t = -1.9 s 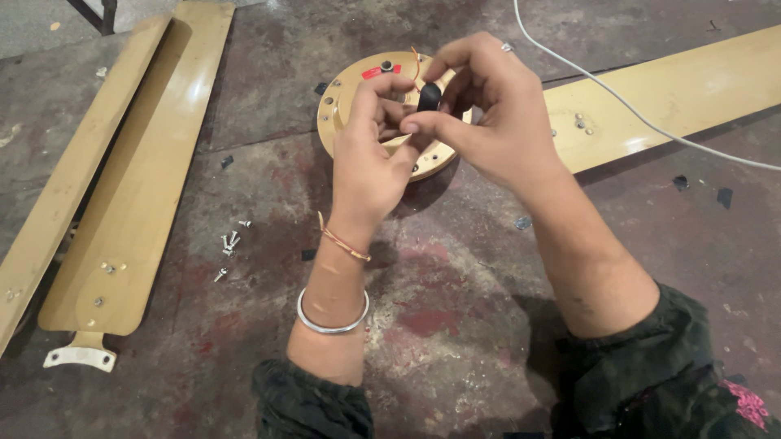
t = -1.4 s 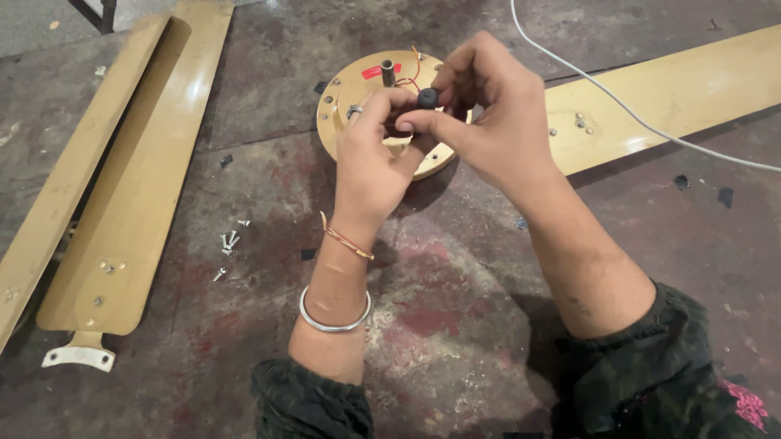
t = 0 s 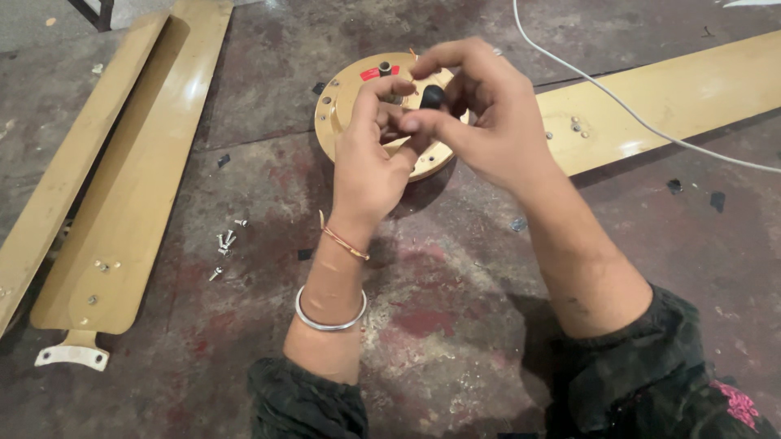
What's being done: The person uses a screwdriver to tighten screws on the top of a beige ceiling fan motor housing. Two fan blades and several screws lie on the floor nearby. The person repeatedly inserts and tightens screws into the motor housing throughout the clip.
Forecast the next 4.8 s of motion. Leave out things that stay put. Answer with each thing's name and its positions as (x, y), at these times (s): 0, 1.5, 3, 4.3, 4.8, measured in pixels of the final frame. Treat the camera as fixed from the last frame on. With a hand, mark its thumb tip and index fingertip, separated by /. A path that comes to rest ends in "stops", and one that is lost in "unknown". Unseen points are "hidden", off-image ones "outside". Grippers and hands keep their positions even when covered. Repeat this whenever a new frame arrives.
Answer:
black-handled screwdriver: (430, 104) (426, 121) (429, 106) (427, 104) (426, 112)
left hand: (417, 141)/(405, 85) (434, 137)/(420, 86) (436, 136)/(417, 98) (430, 135)/(403, 74) (426, 144)/(400, 67)
right hand: (404, 120)/(421, 72) (414, 101)/(439, 80) (408, 110)/(450, 86) (400, 121)/(444, 86) (411, 129)/(437, 103)

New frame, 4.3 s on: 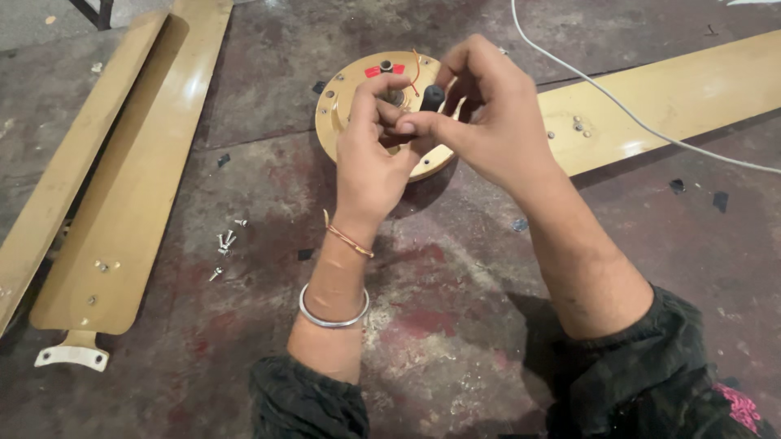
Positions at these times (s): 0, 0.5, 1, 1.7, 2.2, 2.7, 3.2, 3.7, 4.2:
black-handled screwdriver: (430, 105) (429, 113) (504, 65) (555, 102) (495, 83) (477, 93) (472, 94) (454, 113) (475, 116)
round beige fan motor housing: (386, 112) (386, 112) (393, 118) (391, 120) (390, 117) (390, 115) (392, 115) (396, 126) (398, 119)
left hand: (432, 137)/(406, 76) (428, 145)/(403, 69) (449, 159)/(414, 76) (393, 168)/(402, 167) (451, 163)/(420, 116) (436, 170)/(417, 127) (435, 170)/(415, 127) (440, 190)/(433, 140) (433, 203)/(423, 154)
right hand: (403, 122)/(446, 87) (413, 130)/(440, 104) (506, 25)/(522, 31) (540, 49)/(555, 60) (500, 52)/(519, 36) (479, 68)/(490, 43) (468, 62)/(473, 32) (434, 88)/(451, 54) (482, 67)/(488, 28)

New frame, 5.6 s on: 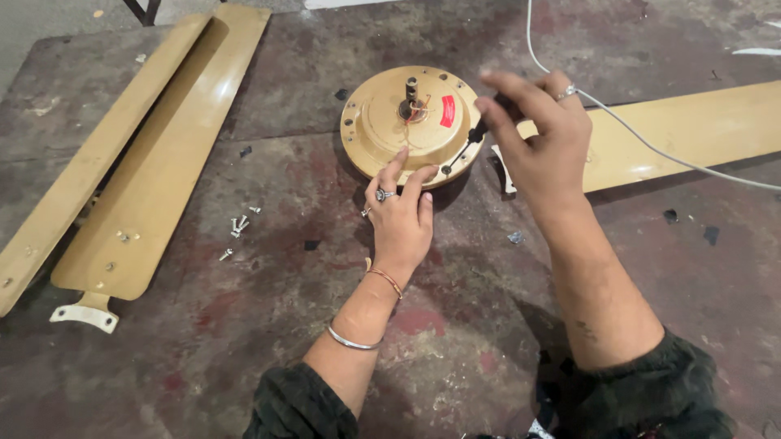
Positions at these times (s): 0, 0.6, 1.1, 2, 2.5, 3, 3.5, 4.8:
left hand: (425, 198)/(434, 171) (426, 202)/(432, 172) (429, 203)/(433, 170) (430, 203)/(433, 167) (429, 204)/(441, 166) (430, 206)/(441, 165) (434, 206)/(444, 167) (437, 210)/(439, 161)
right hand: (486, 100)/(492, 72) (479, 111)/(477, 75) (483, 105)/(487, 78) (475, 111)/(484, 64) (480, 117)/(476, 71) (484, 108)/(483, 62) (475, 116)/(486, 70) (498, 106)/(498, 39)

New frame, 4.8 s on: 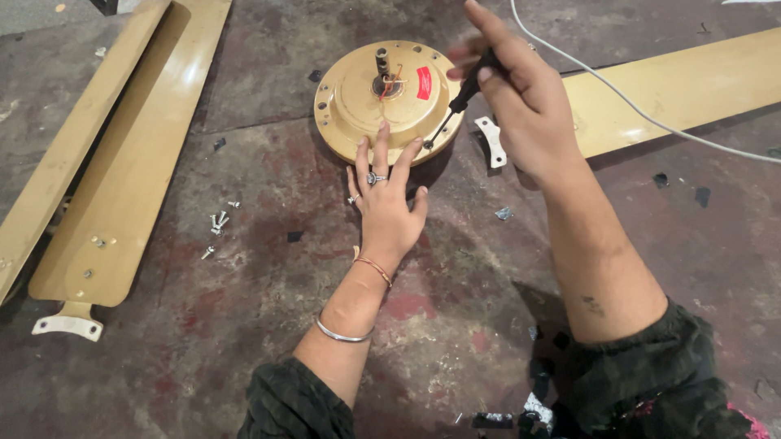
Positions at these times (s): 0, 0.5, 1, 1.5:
right hand: (473, 81)/(468, 6) (470, 76)/(467, 19) (458, 82)/(455, 45) (455, 84)/(458, 61)

